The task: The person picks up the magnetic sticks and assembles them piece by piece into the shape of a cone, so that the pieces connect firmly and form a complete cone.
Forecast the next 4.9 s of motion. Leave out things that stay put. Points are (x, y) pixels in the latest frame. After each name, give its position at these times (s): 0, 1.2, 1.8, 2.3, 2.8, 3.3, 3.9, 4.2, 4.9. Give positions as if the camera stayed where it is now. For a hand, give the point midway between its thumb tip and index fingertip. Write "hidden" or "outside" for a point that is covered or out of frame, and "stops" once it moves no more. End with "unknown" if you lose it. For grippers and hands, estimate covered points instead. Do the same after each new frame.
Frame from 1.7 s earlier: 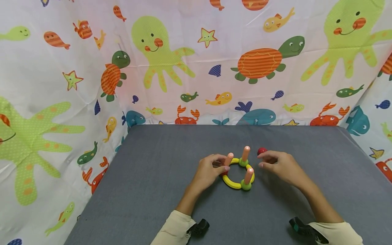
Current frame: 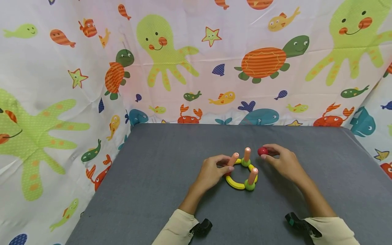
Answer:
red magnetic ball: (263, 152) (248, 147) (243, 150) (242, 151) (242, 152) (241, 151) (241, 151) (240, 149) (244, 151)
pink magnetic stick: (253, 176) (253, 176) (253, 176) (253, 176) (253, 176) (253, 176) (252, 170) (255, 162) (248, 162)
right hand: (262, 152) (249, 146) (244, 151) (244, 152) (253, 155) (252, 169) (249, 174) (251, 166) (247, 165)

